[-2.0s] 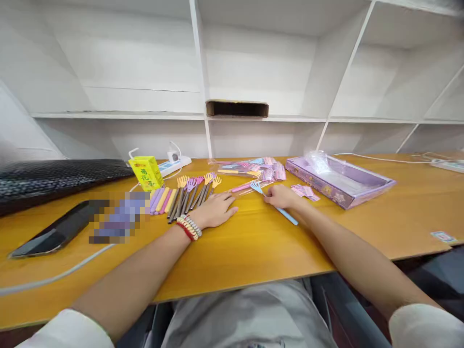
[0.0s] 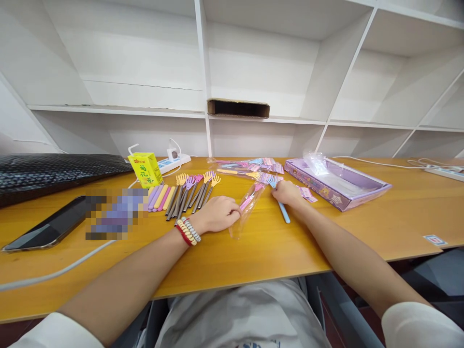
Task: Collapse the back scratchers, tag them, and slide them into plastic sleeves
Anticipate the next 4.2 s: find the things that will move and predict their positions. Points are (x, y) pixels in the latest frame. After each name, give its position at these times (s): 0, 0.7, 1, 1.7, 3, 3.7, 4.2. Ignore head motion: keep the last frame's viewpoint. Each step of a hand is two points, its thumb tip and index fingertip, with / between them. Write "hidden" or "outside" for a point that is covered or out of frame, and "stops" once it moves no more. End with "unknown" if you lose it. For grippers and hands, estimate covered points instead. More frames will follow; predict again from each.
blue telescopic back scratcher: (280, 200) (279, 201) (277, 203) (276, 202) (271, 205) (257, 180) (294, 178)
pink back scratcher in clear sleeve: (249, 200) (247, 209) (239, 198) (242, 205) (225, 191) (219, 194) (219, 194)
left hand: (239, 213)/(240, 218) (235, 217)/(252, 216) (229, 207)/(242, 204) (245, 235)/(248, 211) (239, 208)/(232, 201) (247, 194)/(248, 195) (259, 211)/(239, 223)
right hand: (275, 192)/(278, 192) (271, 193)/(274, 194) (270, 193)/(272, 194) (268, 193)/(272, 193) (264, 194)/(270, 199) (245, 168)/(262, 179) (316, 144)/(332, 160)

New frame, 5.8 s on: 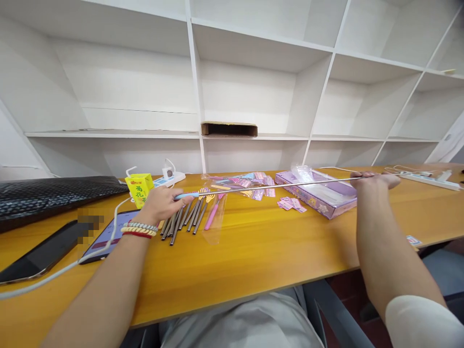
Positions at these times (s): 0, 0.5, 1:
blue telescopic back scratcher: (279, 187) (291, 182) (293, 181)
left hand: (190, 197)/(179, 205) (204, 191)/(194, 201) (202, 187)/(190, 202)

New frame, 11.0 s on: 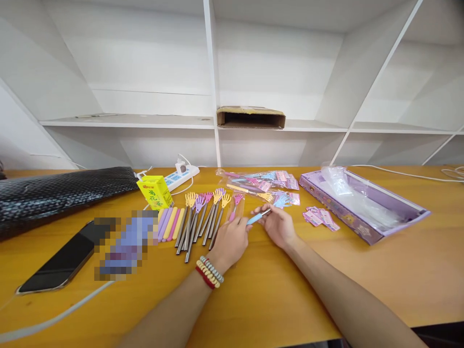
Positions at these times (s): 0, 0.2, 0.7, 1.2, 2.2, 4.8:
blue telescopic back scratcher: (265, 213) (264, 212) (271, 220) (271, 222) stops
left hand: (249, 226)/(248, 229) (247, 226)/(249, 229) (264, 232)/(254, 236) (268, 239)/(261, 226) (267, 236)/(257, 229) unknown
right hand: (271, 205)/(264, 210) (263, 209)/(260, 214) (256, 216)/(267, 233) (254, 220)/(252, 235) (251, 221)/(253, 231) (252, 223)/(255, 236)

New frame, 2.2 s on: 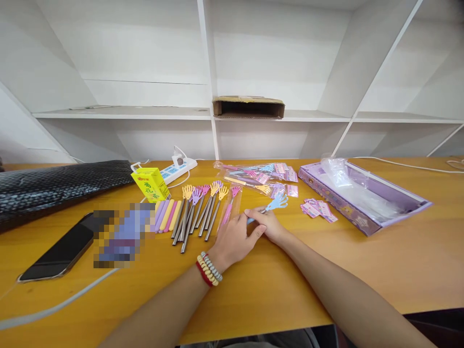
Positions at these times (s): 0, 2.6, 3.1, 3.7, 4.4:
blue telescopic back scratcher: (264, 211) (263, 213) (257, 200) (263, 211) (268, 210)
right hand: (246, 212)/(249, 222) (247, 214)/(250, 227) (250, 195)/(255, 203) (257, 196)/(271, 205) (263, 195)/(277, 204)

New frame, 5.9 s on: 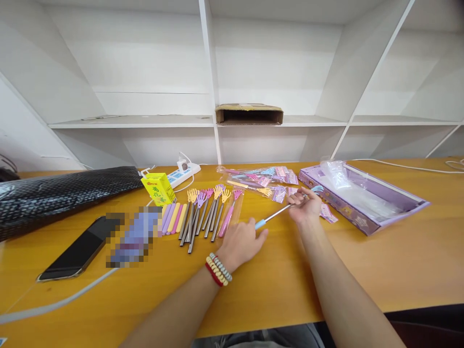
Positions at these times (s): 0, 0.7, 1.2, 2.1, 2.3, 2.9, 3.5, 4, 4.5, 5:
blue telescopic back scratcher: (283, 210) (285, 201) (285, 201) (286, 202) (288, 202) (292, 200) (285, 202) (286, 202) (290, 201) (286, 202)
left hand: (268, 231)/(256, 232) (267, 228)/(258, 228) (265, 230)/(261, 228) (267, 230)/(255, 226) (267, 228)/(257, 224) (273, 239)/(265, 224) (267, 234)/(259, 229) (269, 231)/(255, 229) (270, 233)/(266, 223) (269, 232)/(255, 229)
right hand: (301, 189)/(305, 195) (265, 199)/(276, 209) (265, 198)/(277, 208) (263, 201)/(275, 210) (264, 201)/(277, 209) (270, 197)/(280, 206) stops

